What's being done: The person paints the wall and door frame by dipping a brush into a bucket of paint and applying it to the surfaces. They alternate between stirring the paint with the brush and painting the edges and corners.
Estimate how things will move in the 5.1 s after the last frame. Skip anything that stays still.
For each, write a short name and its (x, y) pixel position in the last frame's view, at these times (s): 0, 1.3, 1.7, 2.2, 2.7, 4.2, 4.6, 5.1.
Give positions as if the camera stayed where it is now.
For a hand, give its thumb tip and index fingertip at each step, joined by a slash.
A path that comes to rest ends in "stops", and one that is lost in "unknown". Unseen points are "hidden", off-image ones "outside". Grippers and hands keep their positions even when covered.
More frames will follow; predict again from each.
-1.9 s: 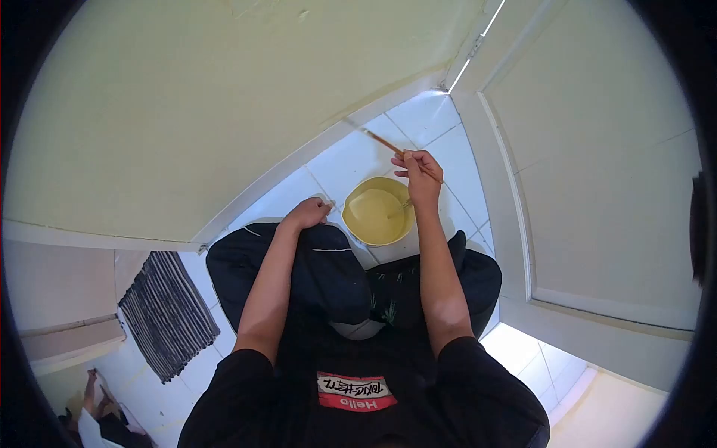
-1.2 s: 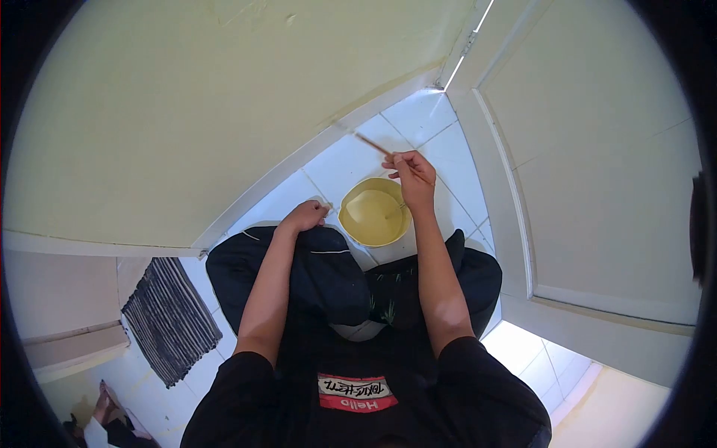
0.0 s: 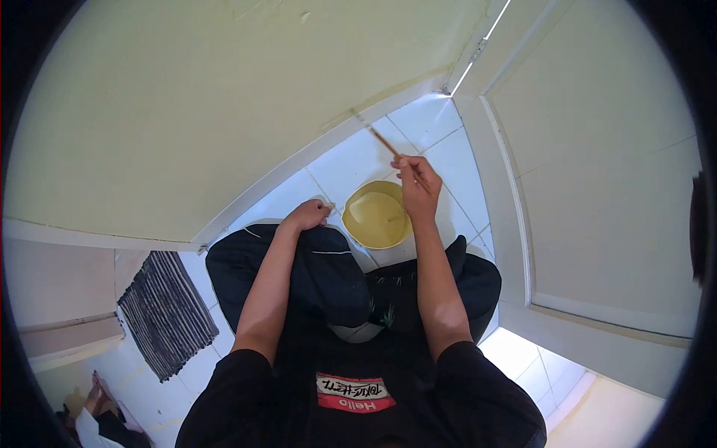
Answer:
long wooden-handled paintbrush: (389, 147) (376, 153) (377, 153) (368, 155) (357, 167) (353, 174) (362, 168) (371, 163)
right hand: (404, 162)/(400, 161) (390, 168)/(386, 167) (387, 168)/(384, 168) (380, 172)/(378, 172) (370, 181)/(368, 179) (365, 183)/(364, 182) (374, 177)/(372, 176) (386, 169)/(383, 170)

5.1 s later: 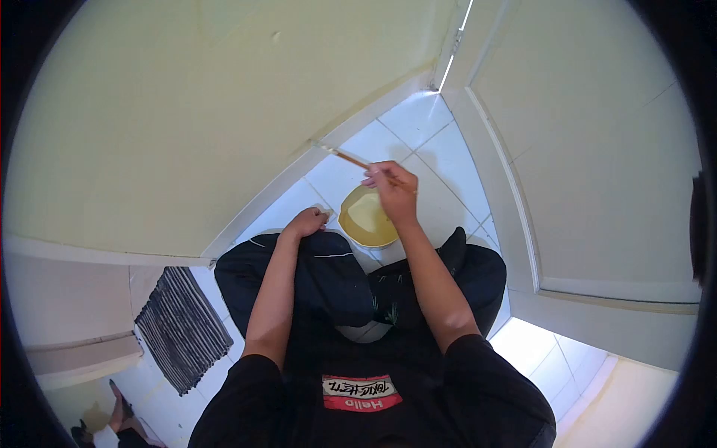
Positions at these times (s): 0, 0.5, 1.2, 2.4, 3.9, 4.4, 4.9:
long wooden-handled paintbrush: (357, 164) (419, 168) (424, 219) (395, 224) (387, 205) (397, 204) (389, 215)
yellow paint bucket: (371, 216) (371, 216) (371, 216) (367, 231) (373, 215) stops
left hand: (328, 215)/(323, 223) (323, 223)/(313, 227) (318, 255)/(313, 245) (360, 293)/(357, 282) (340, 203)/(330, 206) stops
right hand: (372, 167)/(370, 169) (463, 165)/(443, 173) (451, 201)/(441, 206) (394, 218)/(401, 218) (384, 205)/(386, 207) (394, 204)/(397, 207) (380, 213)/(387, 216)

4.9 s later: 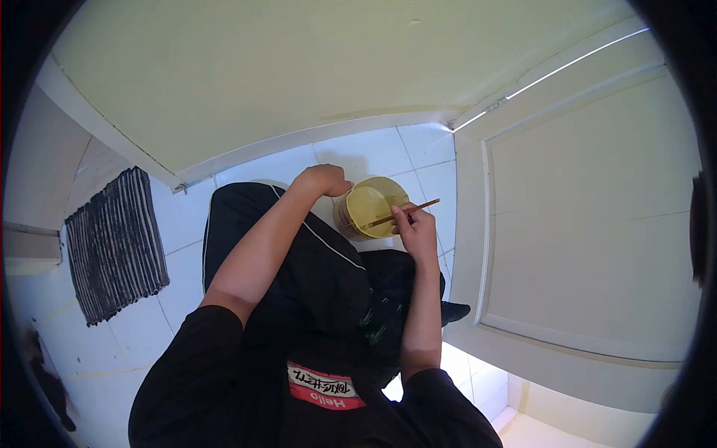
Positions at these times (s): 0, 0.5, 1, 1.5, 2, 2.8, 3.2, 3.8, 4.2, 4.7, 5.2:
long wooden-handled paintbrush: (400, 214) (404, 207) (404, 207) (419, 210) (411, 212) (438, 211) (440, 213) (444, 213) (439, 210) stops
right hand: (394, 210)/(395, 215) (399, 202)/(399, 206) (403, 201)/(401, 207) (423, 202)/(420, 208) (416, 208)/(414, 208) (441, 204)/(437, 207) (440, 207)/(436, 210) (448, 208)/(448, 210) (454, 207)/(454, 209) (454, 206)/(452, 207) (450, 207)/(448, 207)

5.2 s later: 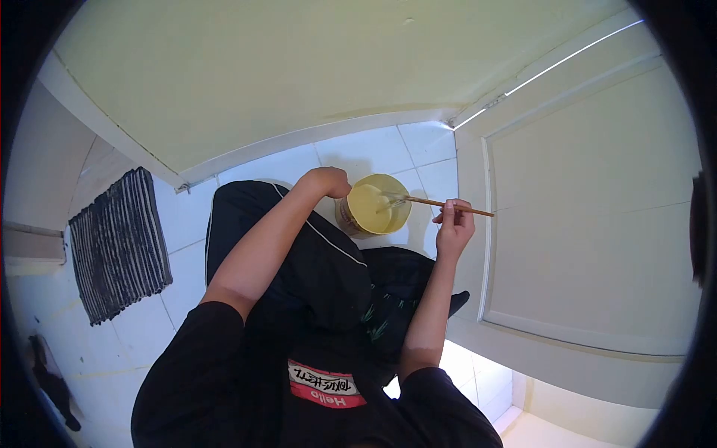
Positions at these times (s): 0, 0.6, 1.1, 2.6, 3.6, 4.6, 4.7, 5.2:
long wooden-handled paintbrush: (437, 204) (434, 204) (436, 204) (442, 204) (439, 202) (404, 203) (403, 208) (430, 208)
left hand: (346, 189)/(335, 187) (347, 189)/(336, 187) (346, 191)/(337, 188) (348, 186)/(340, 183) (366, 174)/(365, 172) (368, 172)/(367, 172) (368, 172)/(368, 171) (363, 170)/(365, 168)
right hand: (450, 201)/(448, 202) (446, 203)/(447, 200) (449, 205)/(448, 206) (458, 202)/(456, 205) (454, 199)/(449, 201) (408, 198)/(405, 204) (406, 201)/(404, 205) (441, 202)/(433, 207)

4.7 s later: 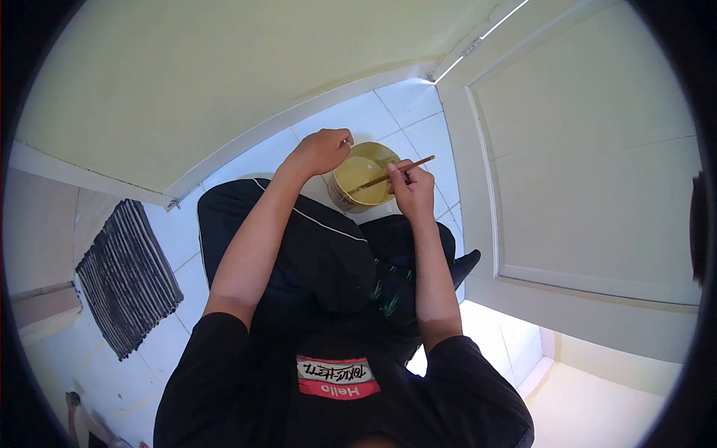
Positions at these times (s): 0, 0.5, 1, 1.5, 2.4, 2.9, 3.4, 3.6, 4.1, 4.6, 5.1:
long wooden-handled paintbrush: (391, 175) (418, 169) (415, 166) (425, 161) (416, 172) (430, 176) (452, 144) (452, 115) (422, 114) stops
left hand: (346, 144)/(347, 144) (340, 144)/(344, 140) (348, 144)/(351, 143) (346, 145)/(349, 145) (330, 151)/(333, 151) (323, 156)/(326, 158) (304, 158)/(298, 159) (306, 168)/(297, 172) (324, 159)/(315, 165) stops
right hand: (392, 166)/(391, 171) (429, 161)/(422, 167) (413, 164)/(409, 167) (418, 157)/(418, 160) (417, 160)/(414, 171) (439, 161)/(434, 172) (475, 145)/(464, 149) (463, 115)/(457, 119) (432, 117)/(427, 119) stops

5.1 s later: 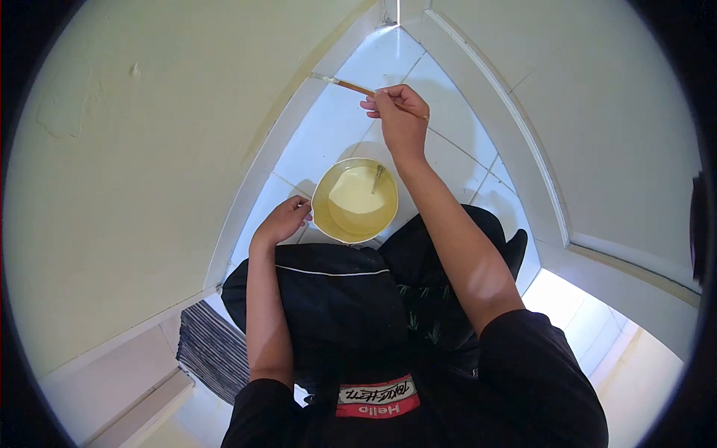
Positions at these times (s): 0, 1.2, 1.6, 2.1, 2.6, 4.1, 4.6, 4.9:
long wooden-handled paintbrush: (370, 94) (366, 99) (359, 104) (358, 105) (336, 125) (334, 122) (411, 116) (414, 164)
left hand: (311, 202)/(310, 209) (310, 202)/(310, 209) (310, 203)/(310, 210) (310, 203)/(309, 210) (311, 202)/(309, 209) (307, 196)/(309, 206) (317, 206)/(318, 204) (320, 216)/(322, 207)
right hand: (379, 91)/(375, 98) (373, 96)/(371, 102) (370, 100)/(369, 107) (363, 106)/(362, 110) (339, 125)/(341, 130) (338, 123)/(341, 125) (458, 93)/(447, 109) (443, 116)/(438, 136)

